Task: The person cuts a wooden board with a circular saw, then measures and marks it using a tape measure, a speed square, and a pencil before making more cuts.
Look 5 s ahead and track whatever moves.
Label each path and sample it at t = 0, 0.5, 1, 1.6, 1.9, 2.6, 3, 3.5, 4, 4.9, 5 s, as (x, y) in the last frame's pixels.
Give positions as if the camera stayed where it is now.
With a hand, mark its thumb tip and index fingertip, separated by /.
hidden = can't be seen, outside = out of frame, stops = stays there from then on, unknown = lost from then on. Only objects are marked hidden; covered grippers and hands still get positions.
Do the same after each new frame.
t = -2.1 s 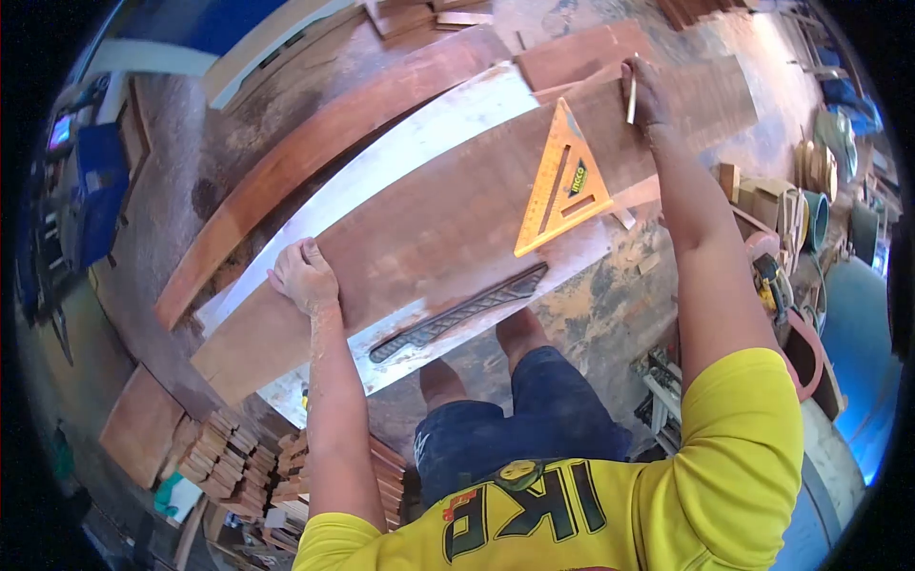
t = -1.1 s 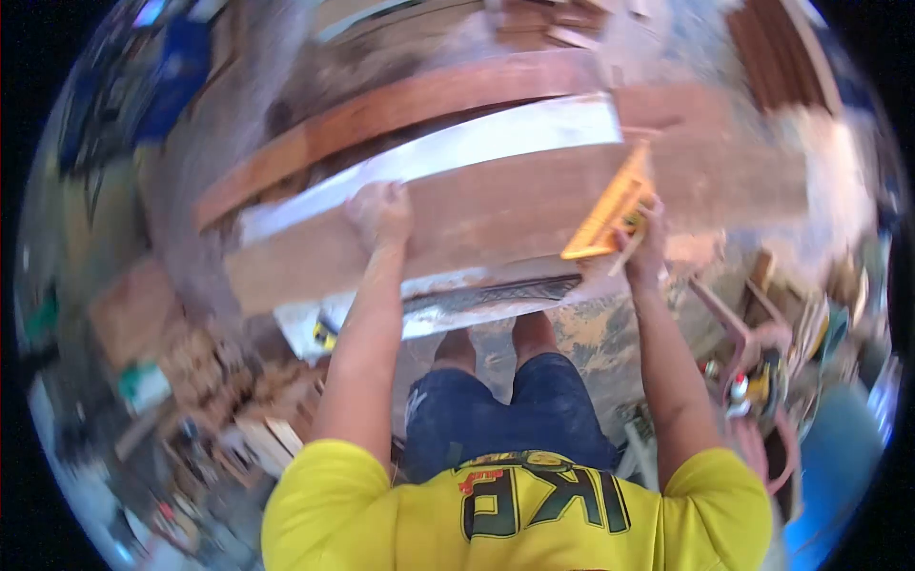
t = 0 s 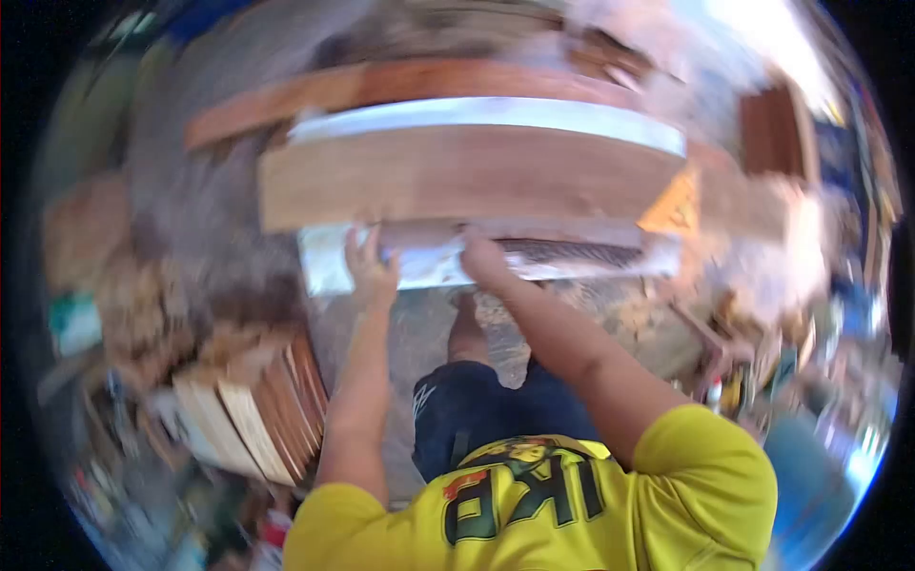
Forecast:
orange speed square: (675, 207) (675, 207) (675, 207) (677, 203) (678, 200) (688, 203) (691, 194) stops
pencil: (548, 244) (458, 243) stops
yellow and black circular saw: (738, 389) (738, 389) (738, 389) (734, 382) (746, 381) (731, 294) (746, 267) (728, 262) stops
left hand: (397, 253)/(375, 228) (612, 258)/(625, 221) (662, 229)/(687, 193) unknown
right hand: (468, 253)/(465, 231) (611, 331)/(612, 315) (733, 363)/(727, 364) (745, 391)/(741, 386) (754, 385)/(753, 384) (742, 315)/(741, 315) (756, 288)/(754, 287) (743, 286)/(741, 283) stops

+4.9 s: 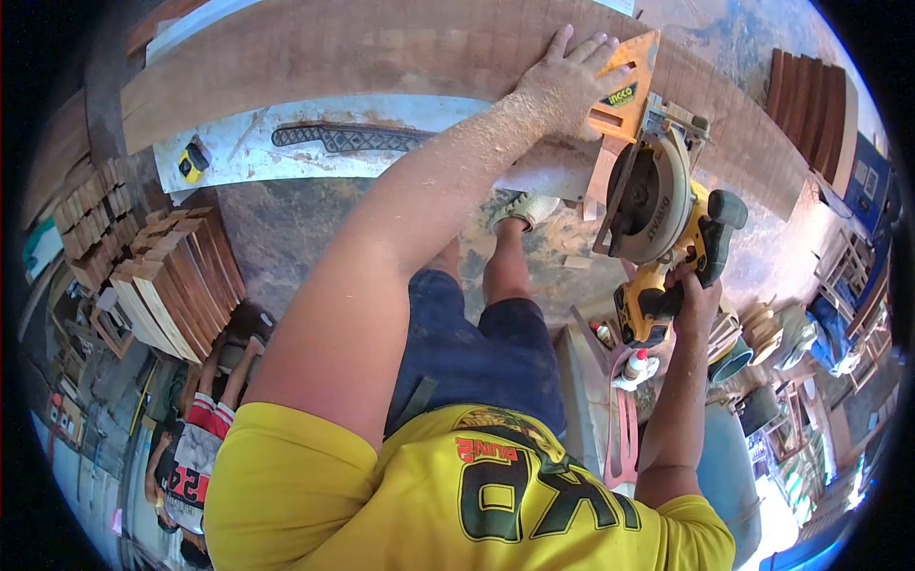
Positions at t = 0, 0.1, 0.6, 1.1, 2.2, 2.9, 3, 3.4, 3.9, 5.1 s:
yellow and black circular saw: (669, 217) (670, 215) (669, 216) (682, 229) (690, 236) (689, 235) (690, 235) (698, 232) (708, 220) (722, 185)
left hand: (596, 128)/(628, 73) (595, 125)/(629, 70) (595, 128)/(629, 71) (602, 127)/(623, 56) (632, 49)/(626, 4) stops
right hand: (685, 267)/(686, 253) (684, 265)/(684, 252) (684, 265)/(684, 256) (683, 258)/(683, 250) (707, 267)/(668, 263) (706, 265)/(667, 263) (708, 264)/(669, 263) (717, 262)/(676, 261) (727, 250)/(687, 247) (742, 226)/(699, 221)

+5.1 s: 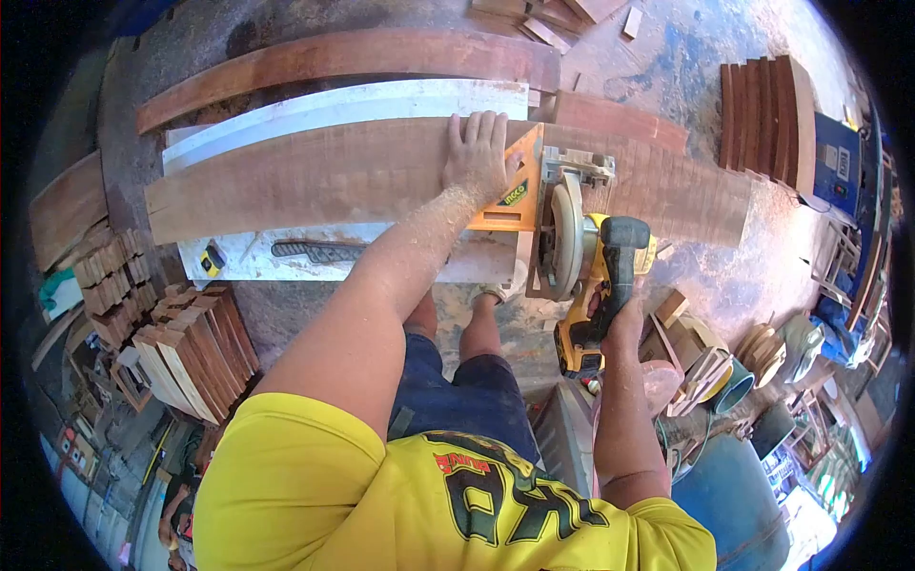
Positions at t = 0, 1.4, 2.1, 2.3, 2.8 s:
yellow and black circular saw: (593, 254) (599, 224) (601, 196) (603, 186) (609, 97)
right hand: (643, 278)/(602, 283) (654, 247)/(614, 252) (659, 218)/(618, 225) (663, 206)/(620, 214) (679, 78)/(633, 91)

